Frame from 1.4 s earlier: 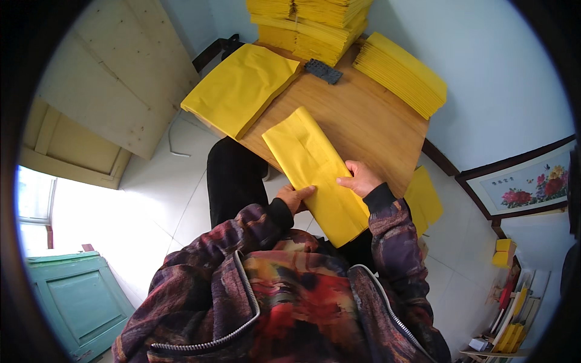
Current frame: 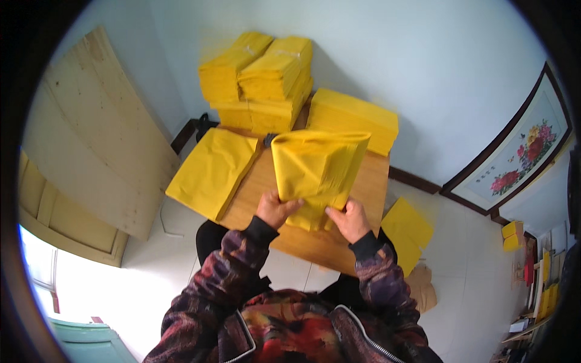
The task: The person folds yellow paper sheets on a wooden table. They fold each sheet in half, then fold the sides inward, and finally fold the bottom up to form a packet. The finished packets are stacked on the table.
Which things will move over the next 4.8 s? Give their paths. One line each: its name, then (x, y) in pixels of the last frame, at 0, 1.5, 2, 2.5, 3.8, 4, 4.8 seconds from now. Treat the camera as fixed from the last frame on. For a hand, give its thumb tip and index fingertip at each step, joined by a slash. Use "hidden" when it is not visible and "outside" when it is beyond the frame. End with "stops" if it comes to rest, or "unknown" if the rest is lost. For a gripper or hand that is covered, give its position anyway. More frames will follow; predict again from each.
folded yellow paper packet: (315, 183) (309, 224) (310, 225) (311, 225) (329, 233) stops
left hand: (301, 201)/(300, 193) (293, 233)/(294, 208) (277, 231)/(272, 205) (270, 226)/(267, 202) (294, 232)/(291, 207) (289, 232)/(289, 206) unknown
right hand: (327, 208)/(329, 200) (307, 233)/(316, 212) (314, 240)/(328, 215) (271, 233)/(279, 210) (373, 246)/(375, 245) (370, 246)/(372, 249) (396, 248)/(382, 244)

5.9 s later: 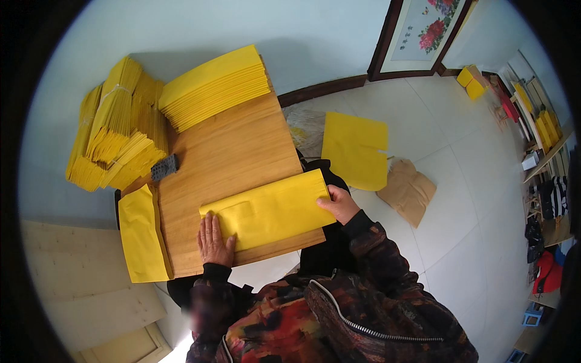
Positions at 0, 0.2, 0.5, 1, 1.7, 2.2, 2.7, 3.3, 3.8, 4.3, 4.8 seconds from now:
folded yellow paper packet: (268, 211) (268, 210) (268, 210) (266, 208) (271, 211) (274, 210) (283, 209) (315, 209) (341, 204) (336, 203) (264, 150)
right hand: (316, 200)/(314, 197) (315, 201)/(313, 197) (315, 198)/(314, 194) (315, 194)/(314, 189) (324, 192)/(324, 189) (331, 189)/(327, 183) (340, 192)/(336, 182) (375, 202)/(370, 191) (405, 200)/(402, 187) (407, 194)/(403, 180) (336, 128)/(329, 122)

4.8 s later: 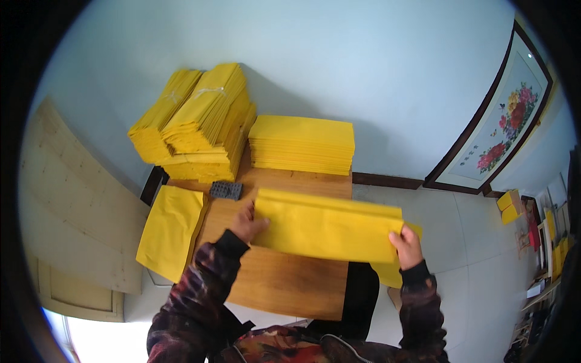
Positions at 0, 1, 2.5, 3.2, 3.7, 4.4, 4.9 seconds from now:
folded yellow paper packet: (327, 227) (305, 129) (303, 130) (306, 118) (304, 129) stops
left hand: (269, 221)/(268, 202) (256, 121)/(256, 119) (259, 120)/(256, 116) (256, 108)/(255, 102) (258, 119)/(255, 113) stops
right hand: (391, 233)/(387, 226) (349, 126)/(352, 133) (350, 130)/(354, 137) (356, 120)/(358, 127) (351, 127)/(353, 134) (350, 130)/(354, 138) (353, 131)/(357, 140)

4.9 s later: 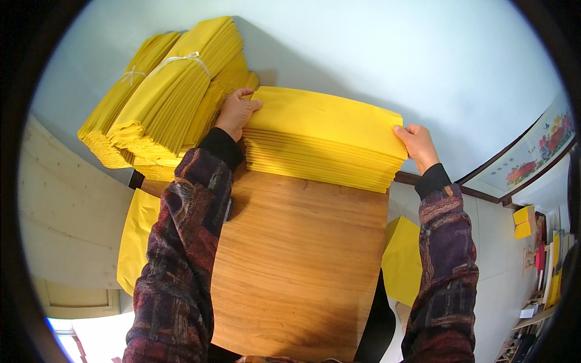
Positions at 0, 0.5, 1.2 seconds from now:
left hand: (261, 101)/(254, 91) (260, 99)/(252, 89) (303, 125)/(293, 105)
right hand: (394, 127)/(398, 139) (397, 127)/(401, 139) (341, 129)/(349, 115)

